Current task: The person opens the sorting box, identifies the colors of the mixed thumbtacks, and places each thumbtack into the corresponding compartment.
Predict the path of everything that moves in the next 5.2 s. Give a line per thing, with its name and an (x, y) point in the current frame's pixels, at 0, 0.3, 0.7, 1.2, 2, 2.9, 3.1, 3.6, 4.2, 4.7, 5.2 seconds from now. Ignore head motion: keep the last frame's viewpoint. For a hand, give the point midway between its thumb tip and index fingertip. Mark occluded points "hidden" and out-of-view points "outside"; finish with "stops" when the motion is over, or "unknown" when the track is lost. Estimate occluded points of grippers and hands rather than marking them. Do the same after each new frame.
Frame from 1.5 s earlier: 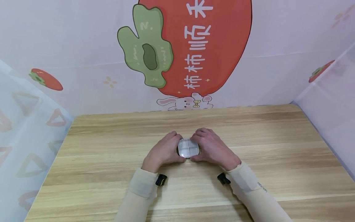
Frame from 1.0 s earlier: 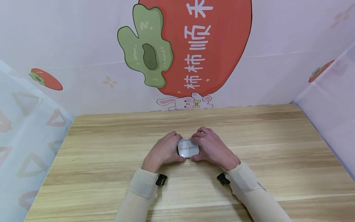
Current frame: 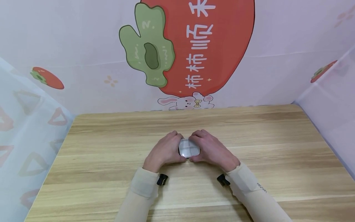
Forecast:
white four-compartment box with clear lid: (189, 148) (189, 148) (189, 148) (190, 148) (190, 148) (190, 148) (189, 148) (190, 148) (192, 142) (192, 140) (192, 138)
left hand: (181, 151) (182, 152) (182, 151) (183, 151) (185, 151) (185, 151) (185, 151) (185, 150) (186, 143) (186, 140) (186, 136)
right hand: (186, 150) (186, 150) (187, 151) (188, 151) (187, 151) (189, 152) (189, 152) (189, 151) (190, 146) (190, 144) (190, 142)

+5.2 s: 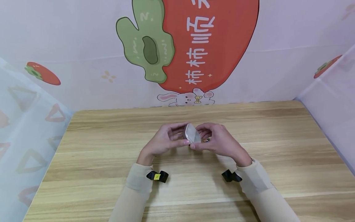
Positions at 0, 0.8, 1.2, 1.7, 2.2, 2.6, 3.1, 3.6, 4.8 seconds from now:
left hand: (186, 134) (189, 135) (189, 138) (189, 136) (188, 137) (189, 138) (188, 137) (188, 137) (192, 139)

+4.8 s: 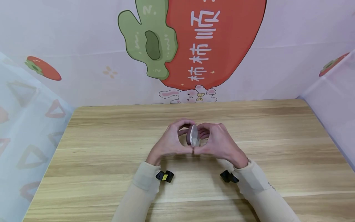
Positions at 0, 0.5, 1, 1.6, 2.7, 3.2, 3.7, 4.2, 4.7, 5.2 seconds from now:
white four-compartment box with clear lid: (193, 136) (193, 136) (192, 135) (194, 137) (192, 136) (195, 137) (191, 139) (188, 140) (186, 143) (186, 144)
left hand: (194, 137) (194, 137) (192, 135) (193, 135) (187, 132) (187, 135) (186, 138) (183, 140) (181, 145) (180, 146)
right hand: (191, 141) (191, 141) (189, 140) (192, 141) (196, 136) (196, 134) (192, 137) (191, 139) (190, 143) (190, 144)

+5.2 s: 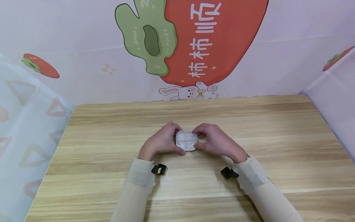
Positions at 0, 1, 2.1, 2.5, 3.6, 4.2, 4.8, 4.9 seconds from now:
right hand: (191, 141) (192, 131) (198, 130) (205, 127) (214, 133) (214, 135) stops

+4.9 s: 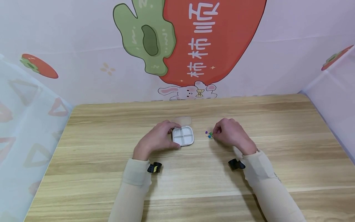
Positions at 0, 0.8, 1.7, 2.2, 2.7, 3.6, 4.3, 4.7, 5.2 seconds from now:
teal thumbtack: hidden (212, 133) (212, 133) (206, 130) (202, 130) (206, 125) (201, 130) (197, 129) (193, 133)
right hand: (214, 135) (213, 136) (213, 134) (206, 132) (203, 131) (206, 127) (201, 130) (196, 132) (193, 135)

